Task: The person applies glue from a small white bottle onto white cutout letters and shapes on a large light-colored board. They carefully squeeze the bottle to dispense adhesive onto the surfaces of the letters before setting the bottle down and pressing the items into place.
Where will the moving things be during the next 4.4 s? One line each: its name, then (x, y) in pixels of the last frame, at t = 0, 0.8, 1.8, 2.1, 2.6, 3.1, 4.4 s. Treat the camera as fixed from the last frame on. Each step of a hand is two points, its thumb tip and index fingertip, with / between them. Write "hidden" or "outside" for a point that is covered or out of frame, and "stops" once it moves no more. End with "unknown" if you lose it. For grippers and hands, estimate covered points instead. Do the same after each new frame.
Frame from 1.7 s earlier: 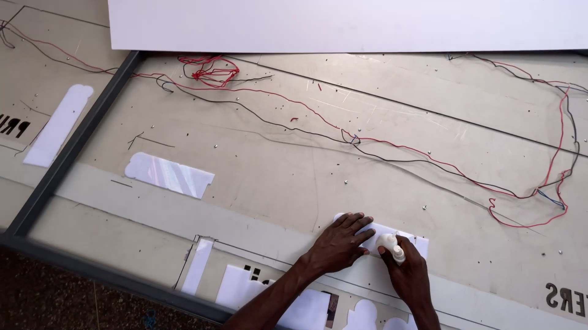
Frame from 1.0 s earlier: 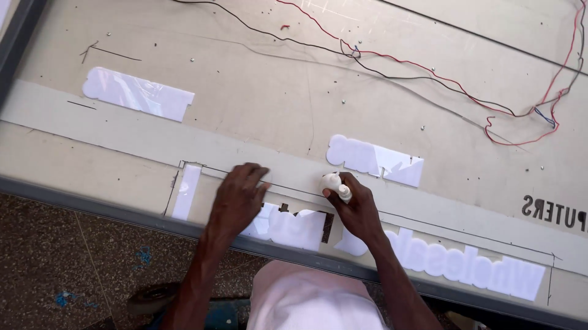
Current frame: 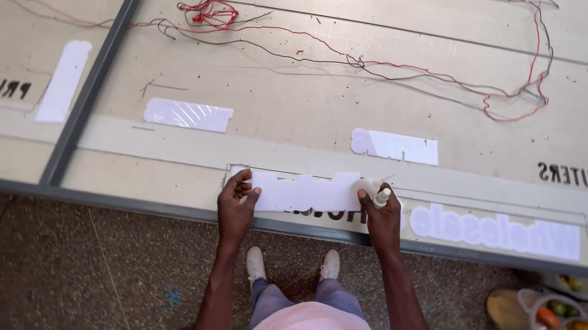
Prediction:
round white glue bottle with nozzle: (367, 190) (335, 197) (356, 191) (361, 188) (365, 186) (334, 188) hidden
slim white spray bottle: (381, 198) (345, 208) (370, 201) (374, 200) (377, 197) (346, 194) (380, 209)
wide white acrylic word cutout with notched edge: (303, 192) (275, 196) (309, 185) (307, 182) (296, 167) (283, 147) (318, 173)
left hand: (257, 190)/(248, 173) (235, 200)/(229, 174) (281, 195)/(267, 158) (275, 201)/(269, 159) (271, 198)/(256, 159) (270, 187)/(249, 155) (302, 216)/(292, 175)
right hand: (361, 189)/(365, 190) (327, 198)/(337, 194) (345, 189)/(350, 185) (351, 185)/(355, 184) (357, 185)/(363, 181) (327, 193)/(332, 193) (361, 214)/(362, 204)

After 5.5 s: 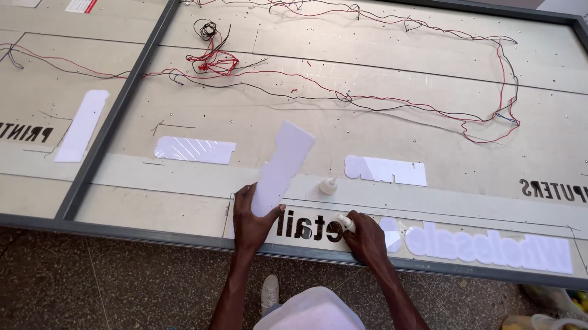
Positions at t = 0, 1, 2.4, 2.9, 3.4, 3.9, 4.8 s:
slim white spray bottle: (346, 223) (373, 203) (390, 178) (410, 169) (399, 204) (357, 227) (370, 220)
wide white acrylic word cutout with notched edge: (282, 168) (232, 167) stops
left hand: (286, 208)/(257, 184) (338, 231)/(338, 232) (354, 233)/(353, 235) (403, 186)/(400, 186) (377, 202)/(378, 201) (336, 218)/(337, 215) (321, 225)/(323, 222)
right hand: (347, 233)/(348, 225) (360, 207)/(363, 204) (380, 183)/(382, 179) (397, 172)/(399, 169) (388, 209)/(391, 207) (353, 232)/(354, 224) (364, 222)/(361, 214)

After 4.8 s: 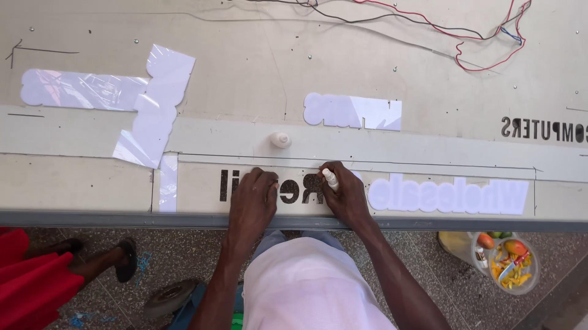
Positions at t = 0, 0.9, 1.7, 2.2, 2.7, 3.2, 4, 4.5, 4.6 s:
left hand: (274, 185)/(276, 180) (261, 187)/(264, 191) (265, 177)/(266, 181) (269, 179)/(268, 182) (269, 180)/(266, 184) (293, 166)/(291, 175) (265, 183)/(274, 181) (266, 185)/(270, 184) (264, 184)/(269, 183)

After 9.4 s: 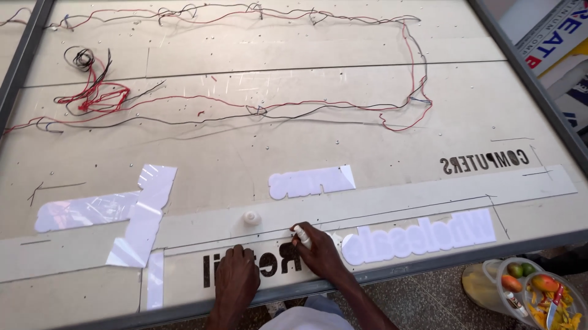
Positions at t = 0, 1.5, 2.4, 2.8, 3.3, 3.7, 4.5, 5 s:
slim white spray bottle: (302, 236) (338, 235) (271, 255) (262, 261) (257, 261) (259, 260) (264, 252) (263, 254)
left hand: (246, 265)/(249, 261) (290, 244)/(303, 233) (228, 267)/(235, 263) (234, 267)/(239, 265) (236, 267)/(241, 266) (233, 270)/(238, 264) (214, 271)/(218, 269) (234, 278)/(236, 280)
right hand: (295, 240)/(292, 233) (330, 235)/(328, 224) (264, 256)/(262, 251) (258, 264)/(253, 260) (262, 266)/(254, 260) (260, 268)/(257, 261) (256, 251)/(258, 252) (258, 254)/(255, 242)

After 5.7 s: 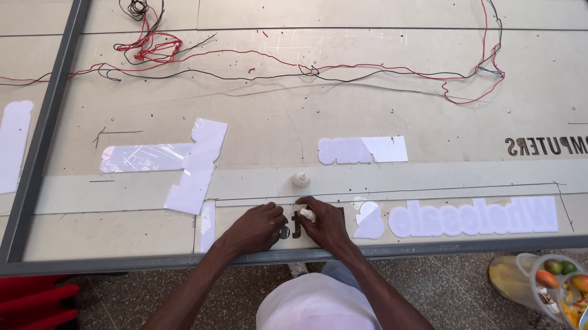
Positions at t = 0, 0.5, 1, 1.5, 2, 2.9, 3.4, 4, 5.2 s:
round white glue bottle with nozzle: (300, 180) (300, 180) (300, 180) (300, 180) (300, 180) (300, 180) (321, 168) (388, 125) (348, 151)
slim white spray bottle: (308, 215) (306, 215) (303, 217) (300, 215) (299, 213) (344, 175) (379, 135) stops
left hand: (279, 230)/(279, 228) (273, 233)/(272, 230) (266, 240)/(278, 233) (262, 239)/(273, 228) (249, 232)/(259, 222) (255, 214)/(263, 203) (312, 203)/(300, 197) (329, 148)/(331, 137) (305, 196)/(312, 190)
right hand: (300, 213)/(298, 203) (299, 214)/(298, 205) (296, 216)/(295, 207) (295, 217)/(295, 207) (294, 215)/(295, 207) (336, 184)/(348, 151) (311, 174)/(316, 165) (377, 131)/(383, 125) (340, 157)/(341, 147)

